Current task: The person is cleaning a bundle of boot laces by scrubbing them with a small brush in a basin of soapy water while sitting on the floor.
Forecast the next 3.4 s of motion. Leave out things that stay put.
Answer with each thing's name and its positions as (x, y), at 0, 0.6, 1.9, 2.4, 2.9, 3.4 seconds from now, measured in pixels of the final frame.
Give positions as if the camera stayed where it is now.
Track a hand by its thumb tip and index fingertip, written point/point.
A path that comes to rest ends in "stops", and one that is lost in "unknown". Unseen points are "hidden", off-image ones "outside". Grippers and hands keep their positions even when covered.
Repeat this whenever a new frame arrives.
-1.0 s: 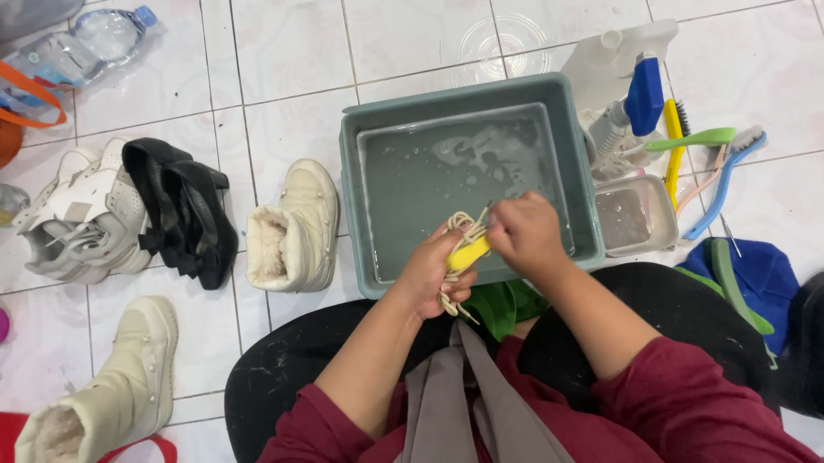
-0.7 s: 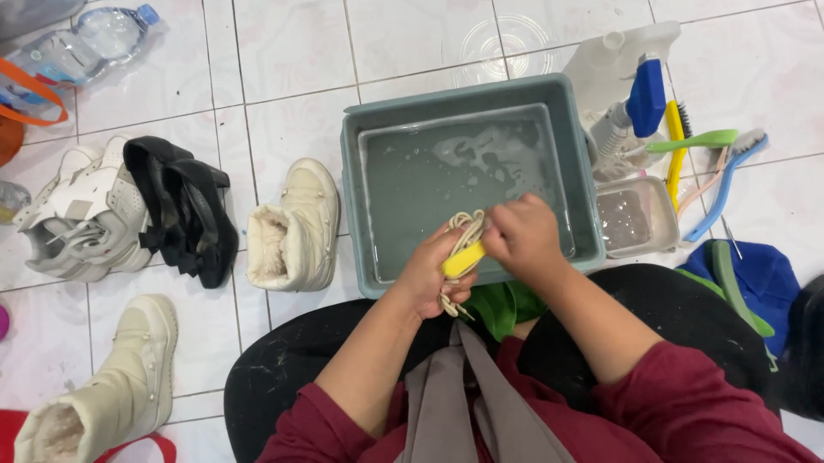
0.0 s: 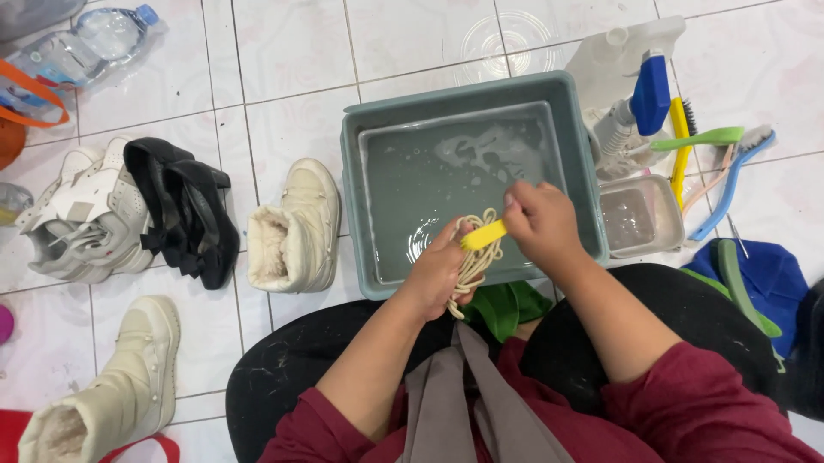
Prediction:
small yellow brush: (487, 234) (471, 252) (490, 237) (489, 253) (505, 224) (485, 248)
bundle of cream boot laces: (472, 260) (466, 239) (476, 256) (474, 248) (479, 258) (477, 248)
left hand: (465, 219)/(483, 223) (493, 265)/(477, 243) (492, 275)/(473, 259) (489, 273)/(473, 259) (485, 286)/(477, 266) (477, 276)/(475, 259)
right hand: (511, 198)/(519, 208) (492, 218)/(507, 230) (500, 210)/(516, 218) (503, 217)/(520, 225) (526, 192)/(542, 205) (508, 218)/(513, 222)

